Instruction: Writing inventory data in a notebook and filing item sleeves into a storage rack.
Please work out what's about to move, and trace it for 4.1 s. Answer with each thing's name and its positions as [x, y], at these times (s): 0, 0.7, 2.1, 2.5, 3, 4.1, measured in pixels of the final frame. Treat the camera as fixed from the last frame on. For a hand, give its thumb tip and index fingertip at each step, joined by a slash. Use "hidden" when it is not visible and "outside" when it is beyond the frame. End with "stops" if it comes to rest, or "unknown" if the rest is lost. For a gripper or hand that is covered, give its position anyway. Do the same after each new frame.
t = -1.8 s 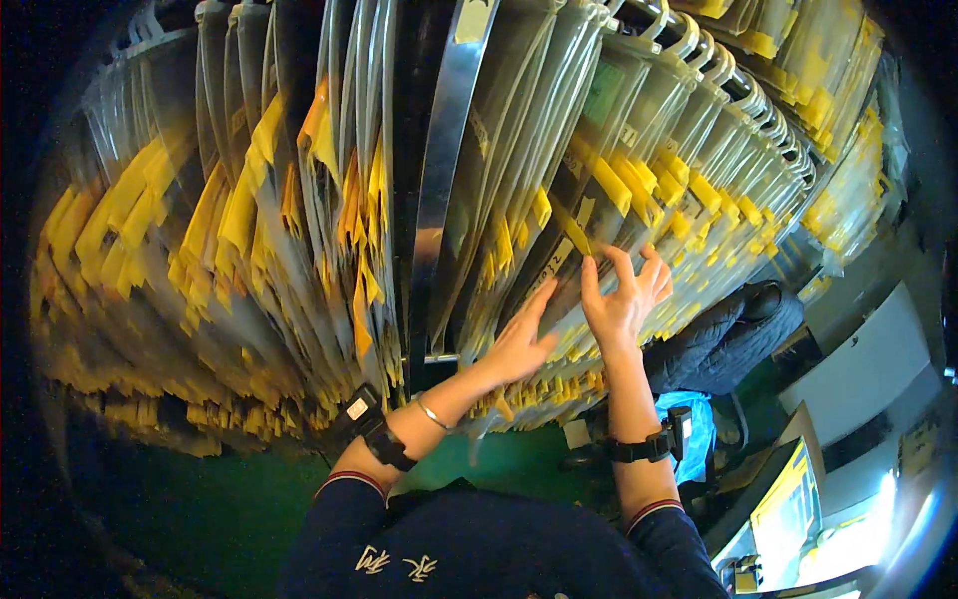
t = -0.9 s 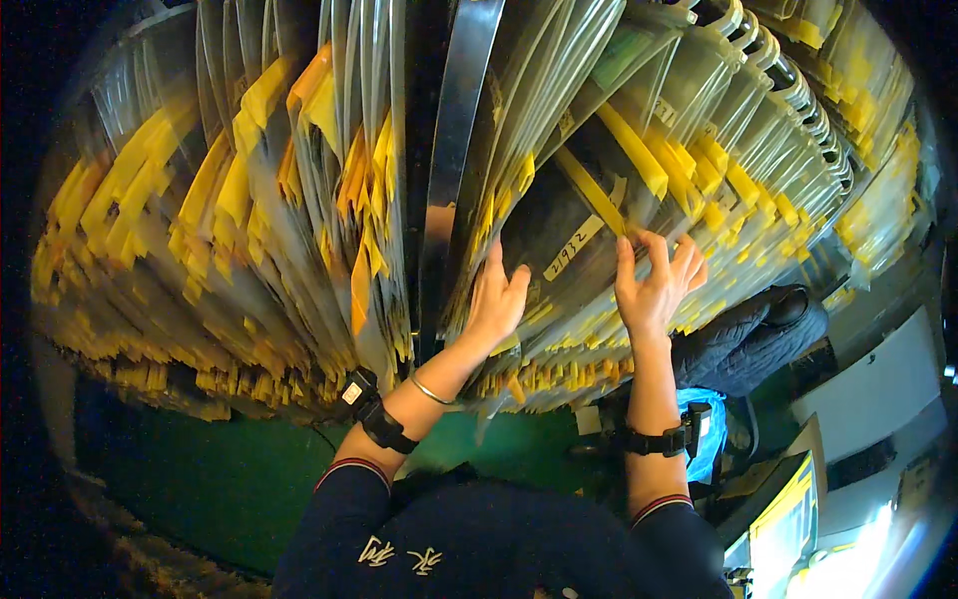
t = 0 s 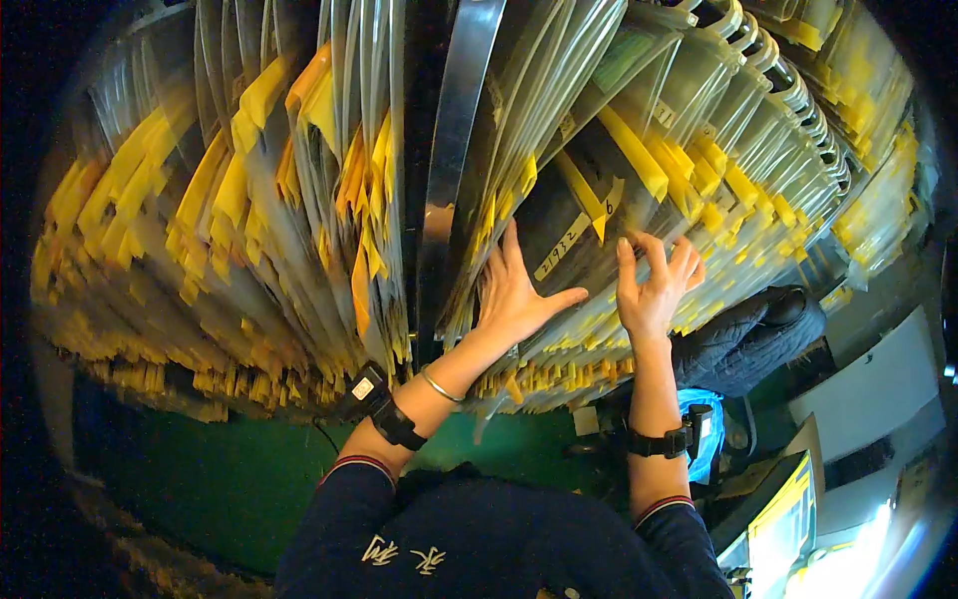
yellow-edged sleeve labeled 21932: [563, 240] [528, 222] [546, 181] [544, 179] [555, 178] [557, 173]
yellow-edged sleeve labeled 21948: hidden [585, 214] [609, 229] [610, 228] [608, 227] [613, 203]
left hand: [574, 291]/[505, 220] [550, 277]/[541, 227] [550, 261]/[544, 244] [586, 292]/[562, 211] [599, 300]/[568, 221] [597, 282]/[574, 202]
right hand: [623, 245]/[638, 234] [624, 249]/[632, 235] [624, 249]/[683, 225] [626, 248]/[690, 222] [632, 256]/[679, 221] [632, 226]/[630, 204]

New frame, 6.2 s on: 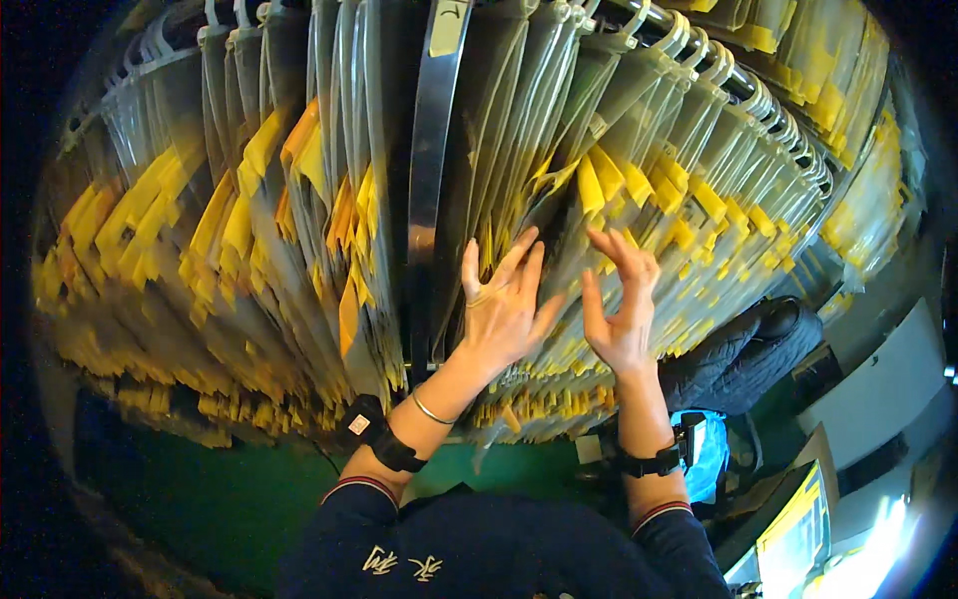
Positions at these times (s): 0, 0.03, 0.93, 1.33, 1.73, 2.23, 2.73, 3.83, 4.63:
bunch of yellow-edged film sleeves: [591, 217] [594, 217] [545, 208] [544, 208] [549, 211] [551, 209] [543, 206] [540, 205] [547, 207]
left hand: [565, 298]/[540, 247] [558, 293]/[539, 249] [512, 265]/[520, 246] [538, 274]/[531, 248] [560, 283]/[539, 255] [564, 288]/[546, 261] [530, 267]/[524, 268] [525, 267]/[519, 273] [538, 279]/[531, 271]
right hand: [589, 274]/[611, 234] [593, 273]/[613, 235] [606, 248]/[614, 225] [600, 245]/[611, 216] [611, 236]/[612, 217] [589, 246]/[608, 216] [597, 244]/[613, 218] [607, 224]/[645, 174] [604, 207]/[612, 211]

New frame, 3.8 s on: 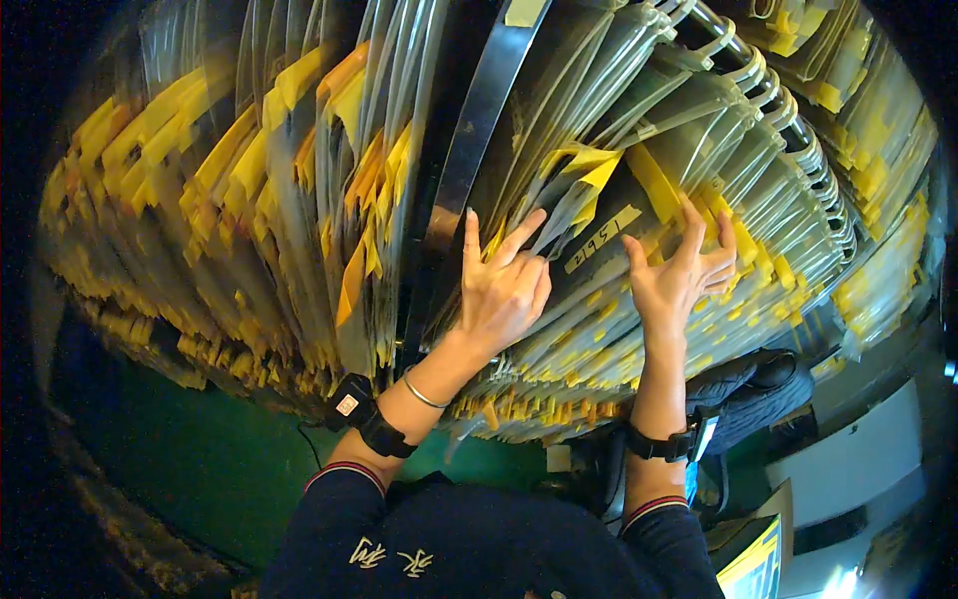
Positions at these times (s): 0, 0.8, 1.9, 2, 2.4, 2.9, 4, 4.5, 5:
bunch of yellow-edged film sleeves: [572, 207] [580, 210] [565, 199] [558, 197] [557, 196] [566, 203] [586, 268] [542, 250] [529, 240]
left hand: [544, 267]/[537, 272] [555, 282]/[548, 272] [543, 258]/[530, 275] [541, 255]/[526, 276] [535, 254]/[526, 258] [541, 260]/[528, 269] [552, 273]/[543, 278] [531, 344]/[522, 323] [523, 310]/[508, 306]
right hand: [634, 241]/[685, 199] [638, 222]/[645, 229] [619, 260]/[627, 242] [626, 262]/[635, 243] [628, 265]/[643, 243] [617, 264]/[652, 250] [619, 351]/[645, 335] [502, 353]/[550, 299] [494, 389]/[548, 303]

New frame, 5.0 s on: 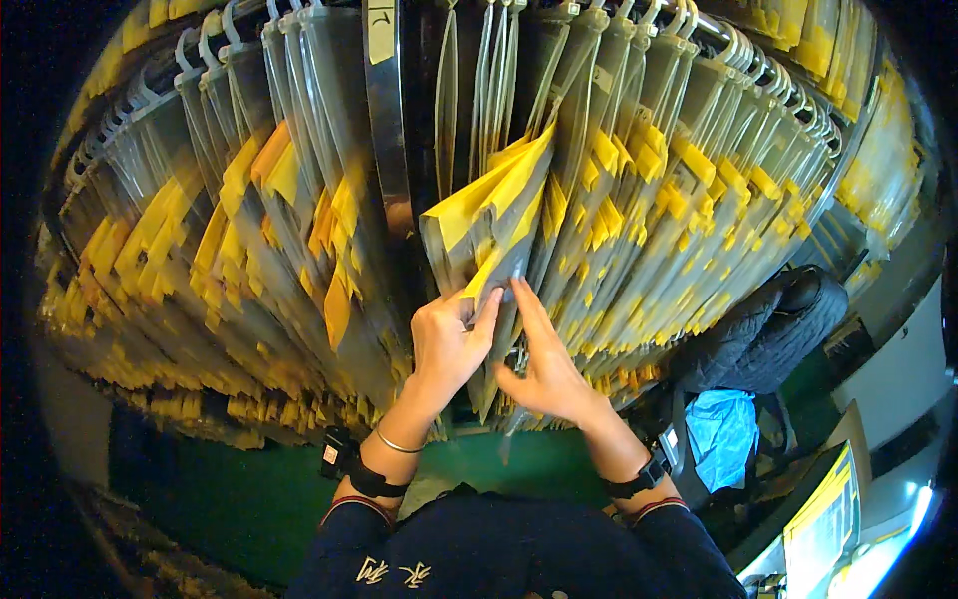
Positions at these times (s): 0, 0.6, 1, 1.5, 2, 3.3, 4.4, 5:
bunch of yellow-edged film sleeves: [486, 232] [602, 283] [606, 283] [617, 296] [621, 293] [686, 429] [748, 495] [788, 491]
left hand: [497, 296]/[486, 296] [577, 426]/[580, 396] [563, 407]/[570, 365] [544, 296]/[548, 275] [564, 336]/[551, 295] [549, 424]/[572, 433] [700, 481]/[696, 487] [733, 480]/[743, 475]
right hand: [493, 376]/[523, 284] [527, 414]/[555, 387] [571, 350]/[571, 357] [585, 373]/[593, 369] [570, 374]/[575, 374] outside outside [787, 549]/[797, 552]

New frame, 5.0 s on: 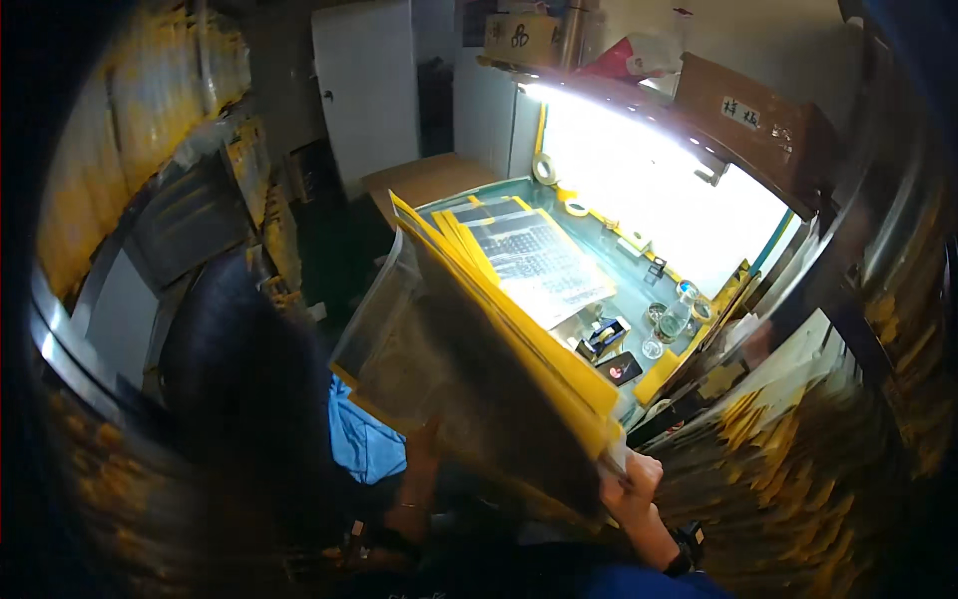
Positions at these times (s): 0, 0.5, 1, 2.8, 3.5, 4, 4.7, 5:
bunch of yellow-edged film sleeves: [472, 374] [498, 246] [555, 476] stops
left hand: [446, 437]/[438, 418] [394, 301]/[388, 297] [523, 376]/[527, 380] unknown
right hand: [601, 460]/[607, 434] [589, 298]/[593, 296] [540, 364]/[552, 345] unknown

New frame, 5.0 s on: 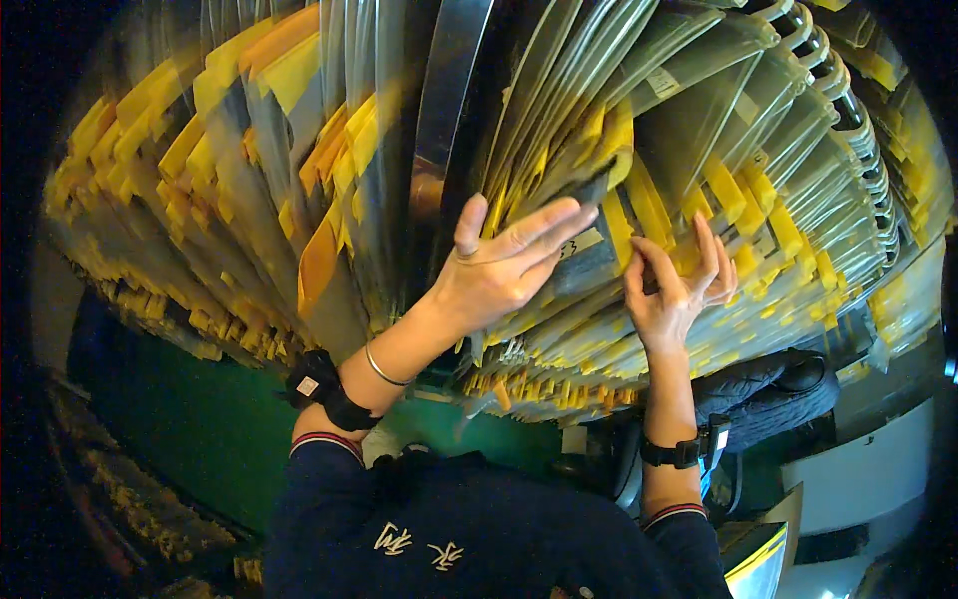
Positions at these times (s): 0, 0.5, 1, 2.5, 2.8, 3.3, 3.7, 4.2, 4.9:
bunch of hanging plastic sleeves: [576, 172] [567, 174] [549, 162] [549, 158] [552, 152] [555, 155] [568, 190] [567, 212] [567, 203]
yellow-edged sleeve labeled 21953: [584, 243] [576, 235] [537, 260] [546, 274] [548, 280] [549, 278] [547, 273] [529, 277] hidden
yellow-edged sleeve labeled 21956: hidden [619, 237] [588, 247] [607, 245] [607, 243] [603, 245] [598, 247] [594, 248] [601, 240]
left hand: [544, 253]/[544, 247] [578, 276]/[555, 248] [526, 235]/[517, 238] [519, 233]/[518, 228] [524, 234]/[517, 241] [524, 236]/[520, 231] [513, 282]/[508, 284] [526, 297]/[510, 285] [507, 285]/[500, 295]
right hand: [641, 257]/[641, 244] [632, 258]/[639, 247] [617, 262]/[602, 247] [552, 315]/[572, 285] [535, 309]/[572, 282] [519, 315]/[576, 280] [536, 328]/[562, 301] [544, 317]/[547, 282] [605, 251]/[658, 196]

